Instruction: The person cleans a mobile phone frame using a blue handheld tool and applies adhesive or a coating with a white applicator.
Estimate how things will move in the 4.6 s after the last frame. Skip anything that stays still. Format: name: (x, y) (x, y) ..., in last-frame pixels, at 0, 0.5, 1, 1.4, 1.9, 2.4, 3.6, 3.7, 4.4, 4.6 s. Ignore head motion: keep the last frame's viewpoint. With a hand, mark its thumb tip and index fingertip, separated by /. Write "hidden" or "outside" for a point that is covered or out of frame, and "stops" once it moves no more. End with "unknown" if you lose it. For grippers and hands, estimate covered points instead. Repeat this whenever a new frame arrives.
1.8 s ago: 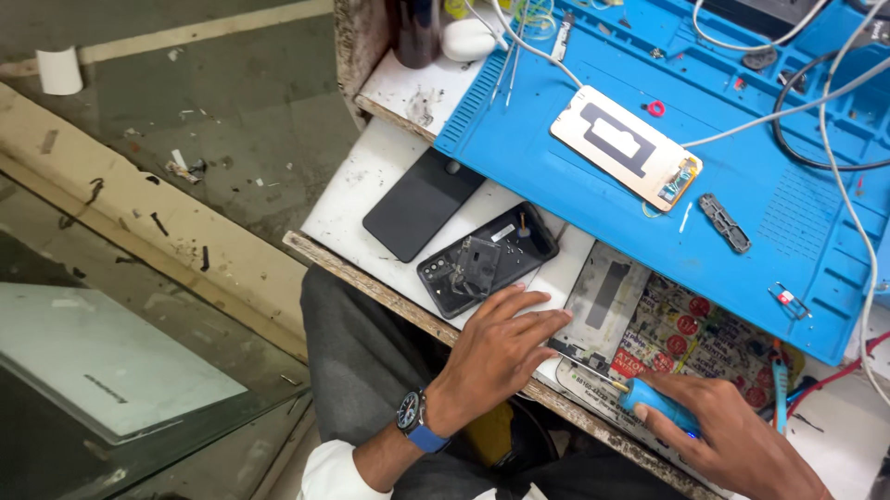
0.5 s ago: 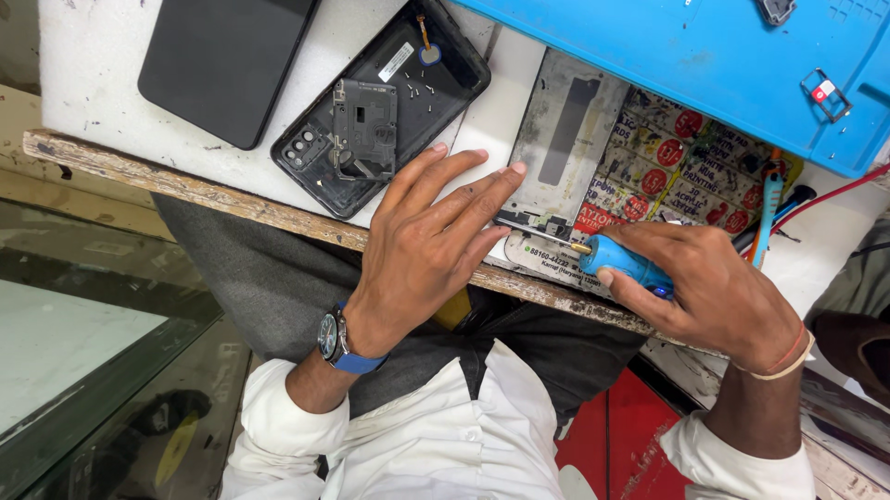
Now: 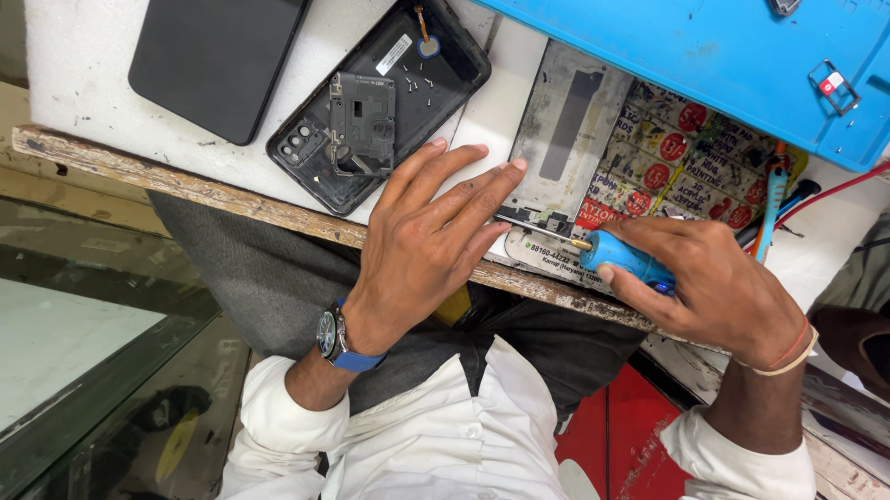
blue rotary glue remover tool: (627, 262) (626, 258) (638, 252) (649, 267) (650, 287) (636, 331) (689, 307) stops
grey metal phone frame: (565, 136) (564, 140) (579, 146) (599, 150) (620, 164) (637, 171) stops
left hand: (509, 228)/(520, 158) (508, 227)/(520, 158) (523, 230)/(543, 153) (545, 240)/(568, 163) (559, 238)/(579, 161) (566, 289)/(580, 248) (554, 251)/(598, 191) (555, 251)/(599, 192) (555, 251)/(594, 197) (556, 251)/(593, 196)
right hand: (608, 270)/(611, 225) (604, 268)/(610, 226) (641, 228)/(616, 188) (666, 238)/(622, 200) (673, 259)/(627, 216) (623, 337)/(622, 293) (669, 317)/(673, 275) stops

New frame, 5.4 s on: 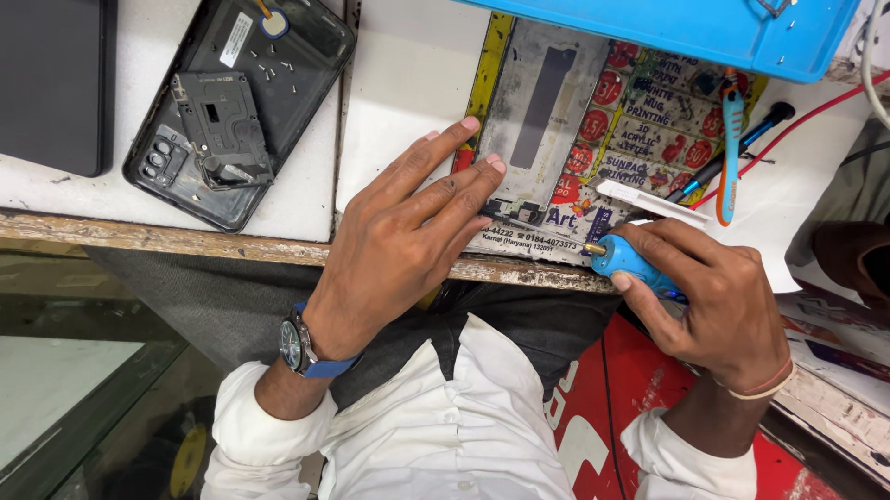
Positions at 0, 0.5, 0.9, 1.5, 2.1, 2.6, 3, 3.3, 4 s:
blue rotary glue remover tool: (636, 267) (634, 264) (635, 262) (633, 261) (631, 259) (632, 259) (628, 260) (622, 258) (620, 255)
left hand: (487, 222)/(503, 160) (487, 221)/(503, 159) (477, 221)/(500, 161) (478, 216)/(502, 158) (480, 218)/(501, 160) (479, 218)/(503, 160) (456, 215)/(504, 157) (442, 217)/(504, 154) (444, 212)/(502, 154)
right hand: (621, 275)/(624, 234) (617, 273)/(623, 234) (618, 271)/(624, 232) (617, 270)/(620, 231) (617, 270)/(620, 231) (617, 270)/(620, 232) (615, 269)/(618, 231) (608, 269)/(612, 228) (605, 265)/(608, 229)

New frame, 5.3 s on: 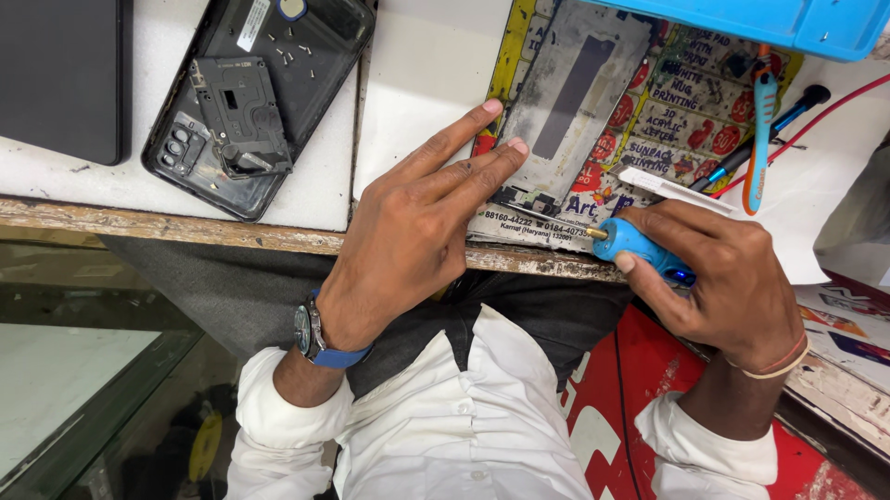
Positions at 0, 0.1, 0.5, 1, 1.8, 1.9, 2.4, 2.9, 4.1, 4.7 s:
blue rotary glue remover tool: (637, 247) (638, 248) (631, 246) (631, 247) (640, 253) (644, 253) (695, 290) (571, 349) (508, 378) (487, 390)
left hand: (459, 208)/(522, 144) (460, 203)/(523, 142) (459, 202)/(525, 141) (469, 208)/(523, 151) (555, 222)/(524, 151) (555, 223)/(524, 153) (562, 227)/(526, 158) (516, 306)/(520, 305) (464, 290)/(489, 275) (441, 291)/(466, 280)
right hand: (623, 256)/(628, 221) (621, 256)/(627, 219) (616, 258)/(622, 218) (614, 255)/(619, 217) (622, 257)/(625, 219) (626, 259)/(628, 221) (681, 293)/(676, 247) (577, 360)/(552, 322) (496, 377)/(500, 346) (483, 402)/(483, 364)

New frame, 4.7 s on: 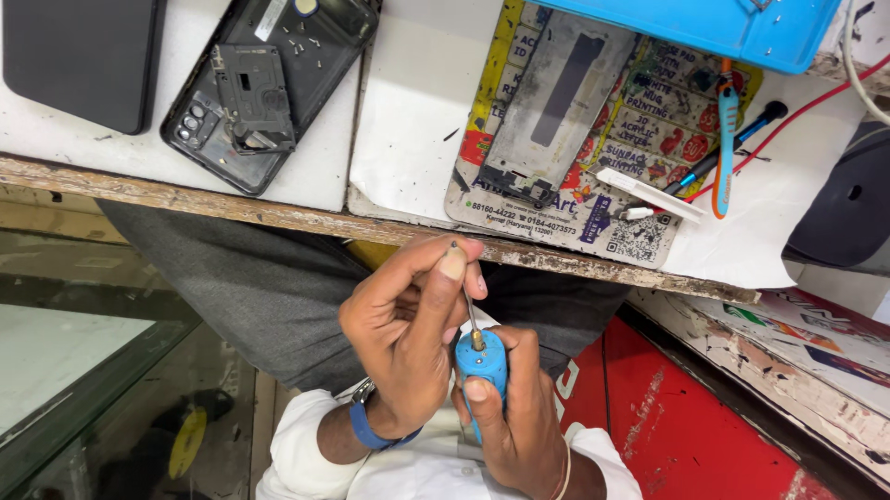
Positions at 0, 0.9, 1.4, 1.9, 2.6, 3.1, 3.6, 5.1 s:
blue rotary glue remover tool: (481, 371) (665, 205) (604, 247) (599, 245) (595, 240) (593, 239) (594, 239) (580, 238)
grey metal phone frame: (559, 100) (560, 108) (525, 117) (522, 118) (528, 119) (525, 121) stops
white utility knife: (649, 194) (656, 145) (633, 157) stops
left hand: (445, 261)/(467, 253) (544, 206)/(491, 128) (498, 218)/(444, 128) (495, 216)/(445, 135) (495, 217)/(461, 162) (493, 221)/(467, 179) (494, 222)/(465, 182) (501, 219)/(448, 149)
right hand: (477, 379)/(478, 350) (652, 191)/(673, 181) (584, 253)/(591, 216) (582, 248)/(586, 213) (579, 245)/(581, 209) (575, 243)/(579, 207) (578, 244)/(581, 208) (565, 240)/(573, 202)

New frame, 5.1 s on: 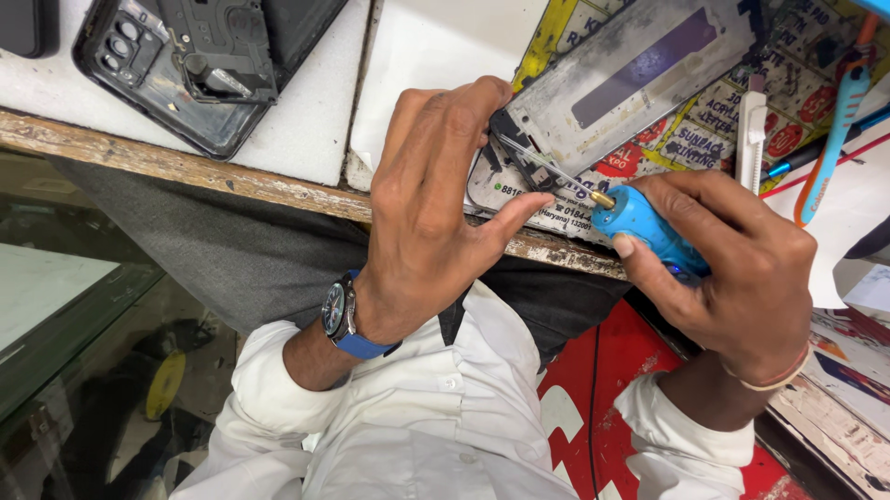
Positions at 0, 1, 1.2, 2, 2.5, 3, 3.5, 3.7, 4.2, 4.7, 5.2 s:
blue rotary glue remover tool: (647, 231) (645, 218) (646, 217) (649, 213) (651, 210) (657, 205) (666, 205) (665, 206) (672, 208) (658, 202) (645, 204)
grey metal phone frame: (629, 79) (630, 78) (630, 77) (631, 72) (630, 66) (629, 66) (637, 68) (637, 70) (648, 63) (636, 55) (636, 55)
left hand: (552, 199)/(501, 98) (551, 205)/(504, 90) (551, 204)/(503, 92) (554, 196)/(508, 84) (556, 192)/(506, 78) (553, 200)/(516, 88) (557, 202)/(525, 87) (554, 203)/(525, 89) (555, 198)/(513, 42) (549, 189)/(499, 44) (553, 185)/(505, 46)
right hand: (626, 230)/(647, 183) (622, 216)/(641, 167) (623, 217)/(641, 168) (627, 211)/(650, 169) (627, 206)/(653, 165) (633, 198)/(659, 160) (643, 201)/(666, 169) (642, 201)/(667, 170) (646, 205)/(670, 158) (633, 199)/(656, 154) (618, 207)/(647, 155)

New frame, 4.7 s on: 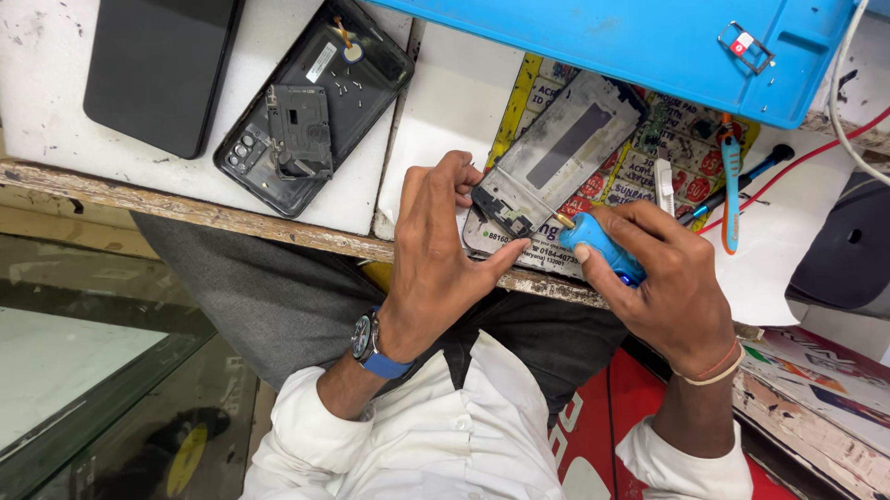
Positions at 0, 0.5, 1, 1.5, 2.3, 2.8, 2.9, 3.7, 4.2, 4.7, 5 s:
blue rotary glue remover tool: (602, 250) (594, 253) (585, 257) (585, 259) (603, 243) (609, 230) (610, 233) (614, 233) (609, 236) (617, 227) (620, 225)
left hand: (521, 247)/(471, 154) (523, 243)/(474, 154) (522, 247)/(477, 147) (526, 243)/(476, 137) (539, 243)/(489, 159) (523, 242)/(491, 165) stops
right hand: (584, 250)/(595, 217) (575, 256)/(589, 218) (566, 268)/(578, 222) (565, 271)/(581, 223) (582, 238)/(601, 204) (591, 223)/(610, 194) (594, 225)/(612, 195) (597, 226)/(607, 203) (592, 232)/(603, 204) (604, 219)/(610, 195) (607, 211)/(615, 189)

